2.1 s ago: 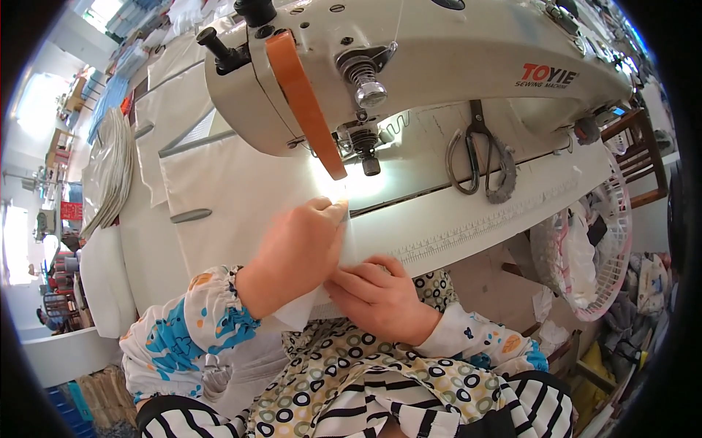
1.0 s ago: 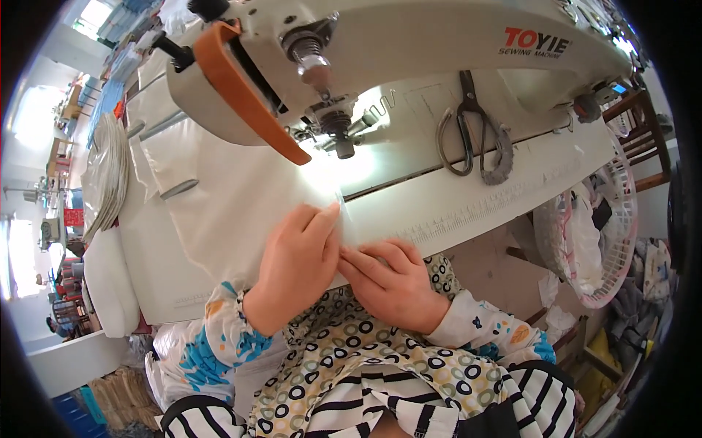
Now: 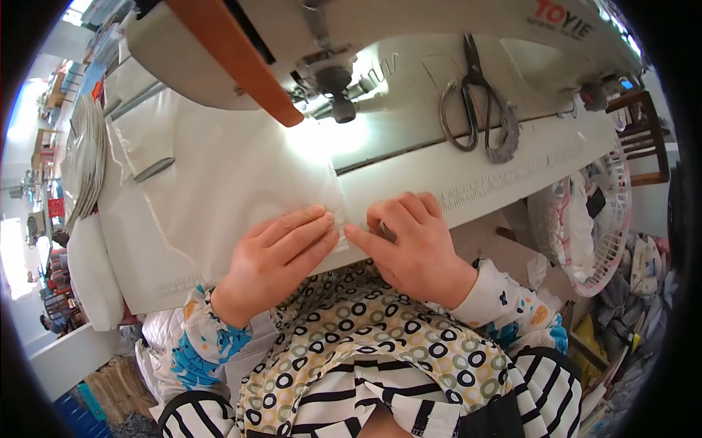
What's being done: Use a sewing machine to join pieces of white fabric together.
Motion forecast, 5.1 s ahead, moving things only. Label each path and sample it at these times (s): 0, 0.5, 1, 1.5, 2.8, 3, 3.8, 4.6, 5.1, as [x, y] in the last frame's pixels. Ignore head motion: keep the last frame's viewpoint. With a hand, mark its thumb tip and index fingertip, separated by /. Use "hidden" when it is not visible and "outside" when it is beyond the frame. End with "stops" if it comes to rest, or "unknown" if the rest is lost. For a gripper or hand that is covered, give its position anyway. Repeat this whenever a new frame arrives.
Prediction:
white satin panel with grey loop: [236, 177] [199, 135] [205, 84] [207, 77] [211, 55] stops
white mesh sheet with small stain: [92, 272] [92, 272] [92, 272] [92, 272] [95, 276] [96, 276] [188, 253] [199, 305] [202, 248]
left hand: [314, 254]/[334, 233] [306, 202]/[322, 184] [287, 145]/[290, 137] [284, 134]/[291, 125] [104, 284]/[107, 285] [114, 269]/[117, 267] [178, 316]/[159, 293] [156, 324]/[167, 318] [229, 317]/[238, 306]
right hand: [380, 244]/[350, 231] [365, 198]/[337, 182] [368, 155]/[354, 140] [417, 96]/[411, 99] [258, 139]/[245, 116] [263, 174]/[245, 151] [280, 261]/[251, 250] [260, 211]/[261, 204] [251, 262]/[216, 239]

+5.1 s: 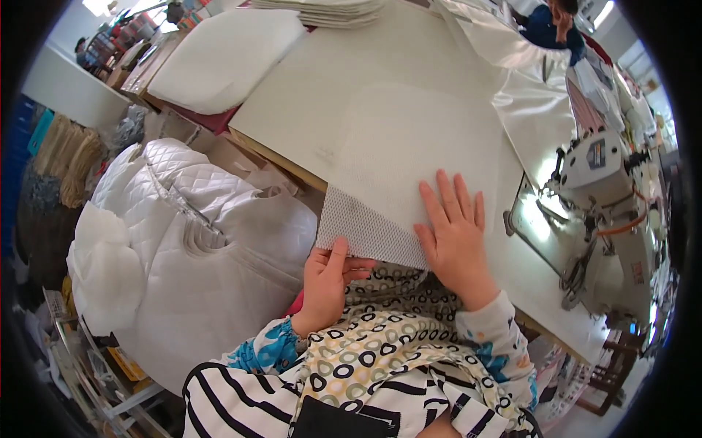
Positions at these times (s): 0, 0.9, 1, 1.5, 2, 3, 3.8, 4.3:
white mesh sheet with small stain: [408, 177] [419, 217] [420, 214] [384, 180] [455, 179] [420, 145] [468, 168] [529, 203]
white satin panel with grey loop: outside outside outside outside outside outside [419, 183] [465, 267]
left hand: [340, 238]/[351, 238] [361, 269]/[365, 260] [367, 270]/[368, 259] [323, 201]/[325, 184] [343, 196]/[381, 196] outside [365, 239]/[383, 216] [374, 113]/[369, 102]
right hand: [426, 226]/[429, 187] [432, 249]/[440, 208] [430, 249]/[444, 208] [481, 259]/[495, 228] [507, 244]/[512, 223] [463, 243]/[469, 222] [474, 281]/[488, 250] [551, 228]/[540, 209]

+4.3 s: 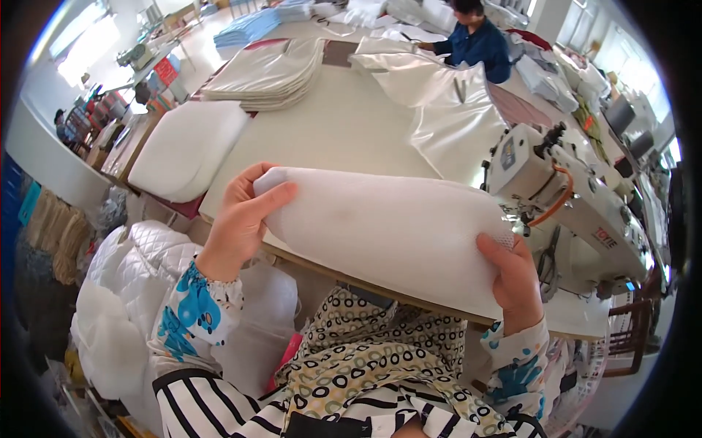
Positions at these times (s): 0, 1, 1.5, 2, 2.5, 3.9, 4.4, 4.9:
white mesh sheet with small stain: [384, 232] [575, 361] [574, 365] [574, 362] [553, 334] [495, 302] [177, 207] hidden
white satin panel with grey loop: [406, 293] [599, 407] [592, 411] [596, 404] [575, 388] [501, 365] [348, 283] [302, 279]
left hand: [294, 189]/[291, 180] [507, 350]/[513, 340] [509, 354]/[516, 336] [507, 357]/[517, 330] [499, 313]/[502, 306] [448, 261]/[446, 261] [138, 248]/[139, 247] unknown
right hand: [484, 237]/[472, 224] [620, 334]/[624, 313] [615, 341]/[620, 323] [611, 340]/[614, 324] [600, 336]/[604, 320] [556, 323]/[565, 310] [391, 221]/[387, 209] [301, 224]/[287, 216]

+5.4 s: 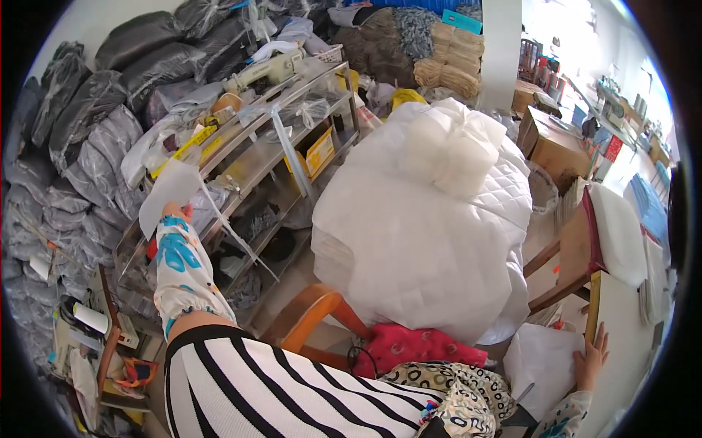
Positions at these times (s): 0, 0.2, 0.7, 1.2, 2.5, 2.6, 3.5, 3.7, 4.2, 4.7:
white mesh sheet with small stain: [181, 197] [171, 185] hidden hidden hidden hidden hidden hidden hidden hidden
white satin panel with grey loop: [543, 364] [541, 369] [522, 393] [533, 405] outside outside hidden [598, 419] [588, 416] [589, 417]
white mesh sheet: [620, 232] [620, 232] [620, 232] [620, 232] [632, 307] [608, 375] [574, 411] [565, 419] hidden hidden
left hand: [174, 205]/[182, 206] [234, 160]/[239, 175] [484, 331]/[482, 327] [564, 338]/[562, 338] [631, 324]/[627, 326] [602, 386]/[607, 386] unknown
right hand: [578, 362]/[586, 337] [576, 364]/[589, 340] [533, 433]/[541, 436] outside unknown

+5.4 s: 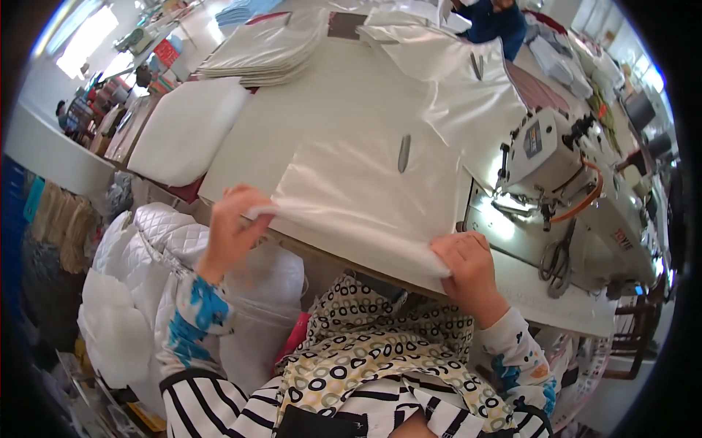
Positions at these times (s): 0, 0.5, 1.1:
white satin panel with grey loop: [367, 203] [379, 214] [363, 211]
white mesh sheet: [351, 239] [377, 211] [368, 209]
left hand: [263, 217]/[272, 200] [299, 190]/[304, 186] [277, 195]/[284, 189]
right hand: [435, 265]/[435, 247] [458, 182]/[456, 174] [437, 228]/[439, 213]

